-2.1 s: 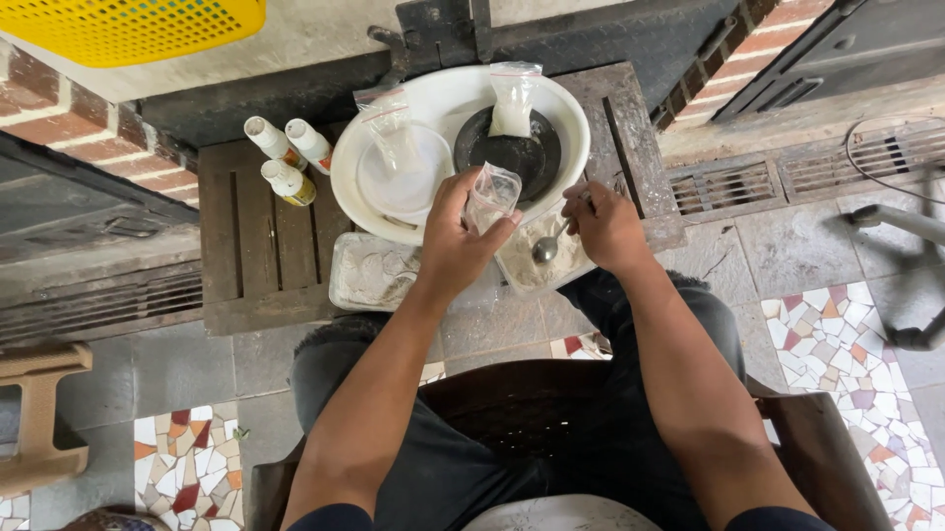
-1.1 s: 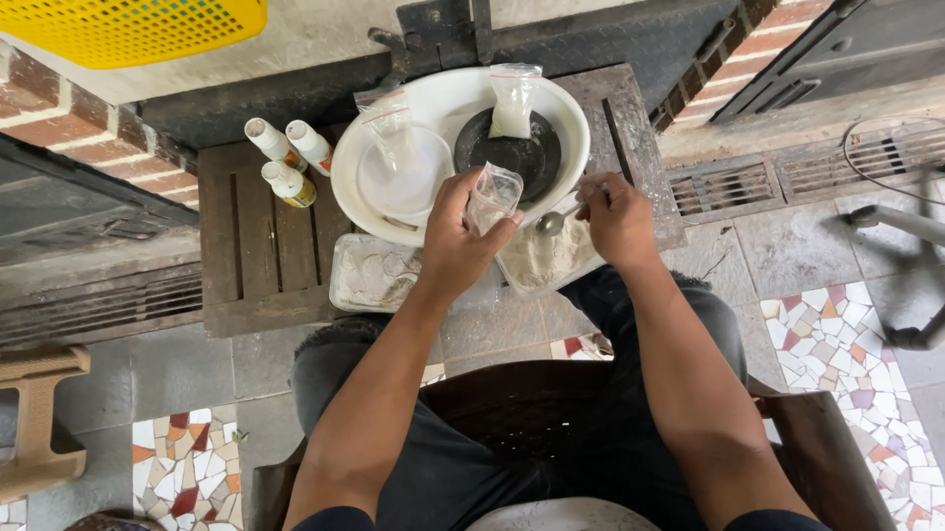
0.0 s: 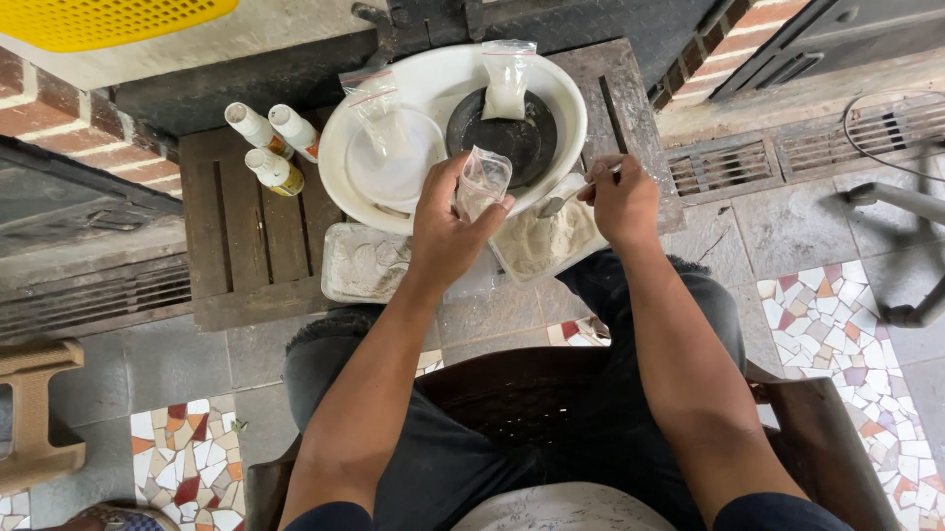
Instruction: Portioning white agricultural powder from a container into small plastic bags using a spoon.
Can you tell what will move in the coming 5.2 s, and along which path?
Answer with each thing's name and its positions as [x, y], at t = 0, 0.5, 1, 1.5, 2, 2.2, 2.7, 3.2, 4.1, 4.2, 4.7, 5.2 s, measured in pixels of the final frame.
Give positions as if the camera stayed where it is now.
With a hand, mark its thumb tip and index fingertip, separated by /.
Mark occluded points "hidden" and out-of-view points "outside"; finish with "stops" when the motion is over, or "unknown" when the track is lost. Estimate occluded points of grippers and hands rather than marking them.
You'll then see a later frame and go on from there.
small clear zip bag of powder: [483, 183] [485, 185] [485, 185] [489, 186] [522, 211] [527, 214] [491, 186] [494, 187] [547, 179] [556, 182] [536, 205] [575, 208]
metal spoon: [571, 196] [581, 199] [572, 199] [596, 199] [690, 179] hidden [585, 203] stops
left hand: [510, 206]/[477, 159] [510, 207]/[477, 160] [511, 208]/[477, 161] [514, 207]/[483, 161] [541, 233]/[525, 183] [544, 238]/[528, 188] [517, 206]/[485, 158] [525, 207]/[490, 159] [529, 218]/[504, 163] [497, 186]/[508, 174] [487, 189]/[528, 193] [484, 197]/[522, 202]
right hand: [601, 168]/[591, 177] [615, 166]/[607, 170] [596, 172]/[586, 182] [636, 155]/[624, 157] [706, 135]/[688, 133] [587, 195]/[582, 190] [607, 164]/[593, 167] [602, 172]/[624, 154] [556, 178]/[557, 179] [562, 175]/[563, 176] [552, 192]/[560, 196] [575, 190]/[584, 194]

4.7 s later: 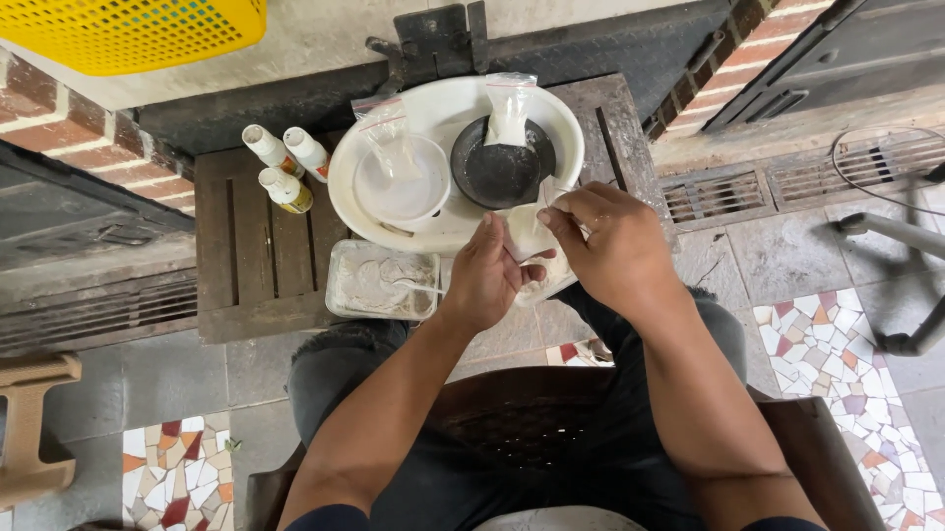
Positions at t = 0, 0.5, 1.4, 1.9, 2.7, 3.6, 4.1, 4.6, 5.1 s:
small clear zip bag of powder: [533, 224] [570, 227] [532, 246] [512, 232] [494, 217] stops
metal spoon: [573, 213] [573, 213] [573, 213] [573, 213] [548, 223] [582, 210] [572, 213] [564, 218] [560, 219]
left hand: [487, 209]/[526, 214] [484, 217]/[520, 222] [562, 275]/[543, 213] [548, 265]/[523, 196] [525, 245]/[494, 183] [520, 233]/[495, 179] stops
right hand: [548, 212]/[556, 216] [570, 211]/[578, 214] [529, 234]/[540, 245] [595, 195]/[628, 184] [574, 204]/[572, 204] [607, 190]/[607, 204] [606, 194]/[593, 208] [591, 198]/[581, 213] [603, 196]/[589, 208]

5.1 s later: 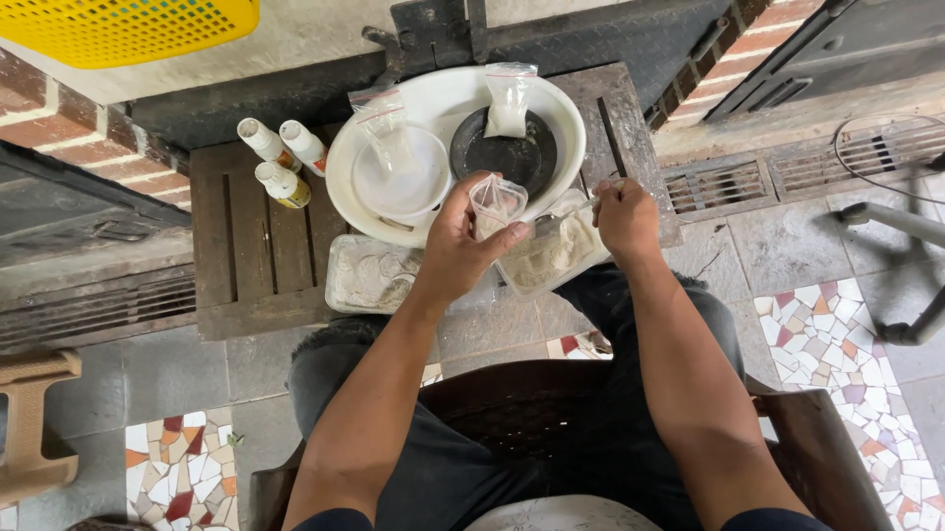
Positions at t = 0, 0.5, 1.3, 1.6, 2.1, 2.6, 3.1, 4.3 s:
small clear zip bag of powder: [496, 208] [510, 214] [516, 218] [513, 210] [506, 202] [514, 207] [523, 210] [525, 217]
metal spoon: [567, 212] [623, 195] [610, 209] [631, 179] [578, 199] [568, 212] hidden [582, 206]
left hand: [523, 230]/[492, 175] [536, 236]/[507, 182] [547, 238]/[519, 187] [544, 234]/[510, 186] [535, 235]/[501, 178] [542, 239]/[514, 185] [547, 230]/[526, 181] [544, 247]/[524, 197]
right hand: [606, 187]/[591, 199] [679, 158]/[653, 173] [616, 201]/[613, 215] [695, 167]/[662, 178] [612, 174]/[603, 186] [581, 197]/[601, 196] [534, 218]/[539, 202] [590, 186]/[625, 173]

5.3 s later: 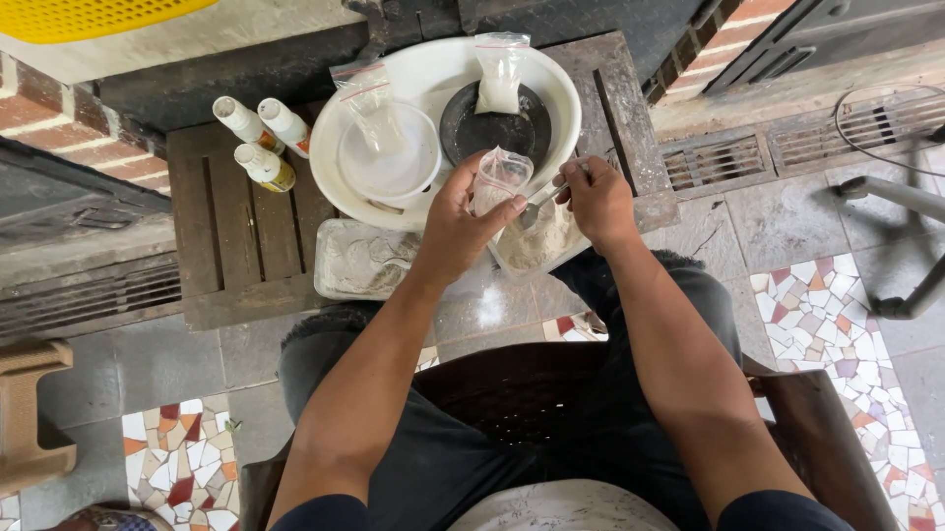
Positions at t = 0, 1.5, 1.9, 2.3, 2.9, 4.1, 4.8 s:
small clear zip bag of powder: [498, 183] [523, 202] [509, 192] [495, 183] stops
metal spoon: [548, 199] [571, 197] [608, 161] [575, 202] [548, 201] [546, 207] [577, 188]
left hand: [523, 202]/[499, 154] [551, 222]/[528, 168] [539, 213]/[514, 165] [523, 203]/[492, 151] stops
right hand: [572, 166]/[558, 176] [573, 187]/[564, 201] [683, 146]/[656, 153] [592, 167]/[588, 179] [559, 184]/[547, 184] [551, 193]/[542, 192] [590, 166]/[585, 174]

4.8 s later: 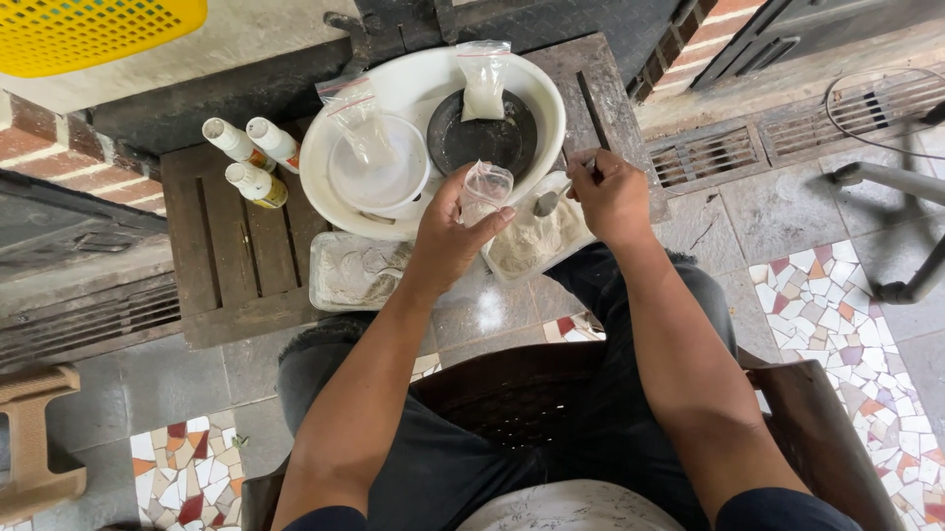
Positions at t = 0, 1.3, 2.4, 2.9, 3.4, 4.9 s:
small clear zip bag of powder: [484, 193] [488, 198] [494, 200] [490, 199] [490, 201] [506, 215]
metal spoon: [564, 190] [578, 188] [619, 161] [571, 185] [568, 185] [610, 175]
left hand: [506, 214]/[477, 166] [516, 219]/[481, 172] [523, 221]/[492, 176] [514, 222]/[483, 173] [516, 225]/[486, 175] [536, 237]/[509, 183]
right hand: [575, 168]/[571, 177] [615, 149]/[602, 152] [677, 129]/[661, 130] [590, 158]/[583, 166] [591, 157]/[583, 164] [670, 140]/[654, 138]

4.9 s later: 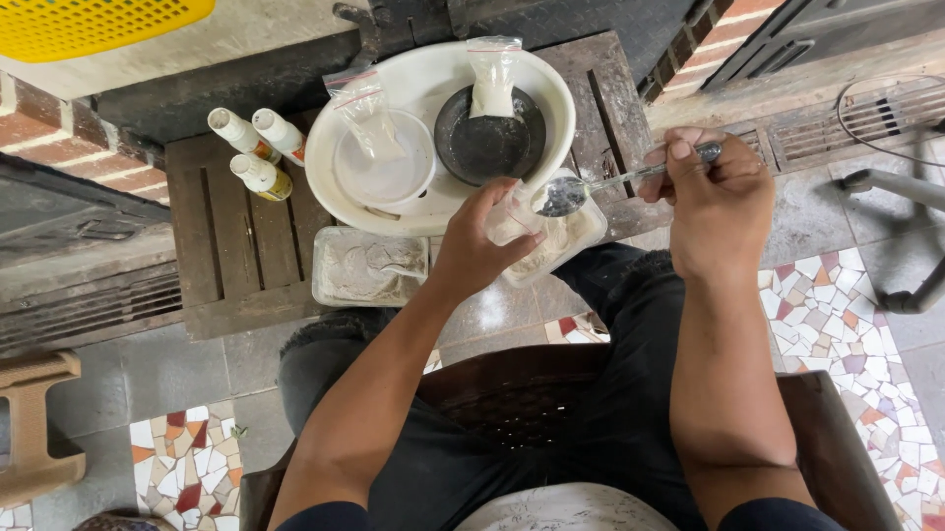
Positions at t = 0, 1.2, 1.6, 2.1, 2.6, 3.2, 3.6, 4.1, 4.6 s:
small clear zip bag of powder: [512, 215] [494, 205] [497, 204] [497, 204] [501, 206] [515, 220] [494, 201] [491, 203] [501, 207]
metal spoon: [620, 178] [576, 189] [567, 191] [572, 185] [600, 182] [570, 192] [620, 159] [572, 187] [551, 201]
left hand: [542, 238]/[516, 183] [526, 228]/[496, 173] [526, 232]/[497, 174] [523, 229]/[495, 172] [530, 234]/[502, 177] [543, 240]/[520, 186] [520, 220]/[489, 172] [514, 227]/[487, 176] [522, 224]/[495, 176]
right hand: [682, 144]/[666, 142] [598, 156]/[594, 169] [590, 163]/[583, 171] [598, 160]/[588, 167] [644, 147]/[629, 154] [589, 173]/[585, 177] [676, 132]/[659, 131] [587, 173]/[601, 164] [547, 169]/[564, 195]

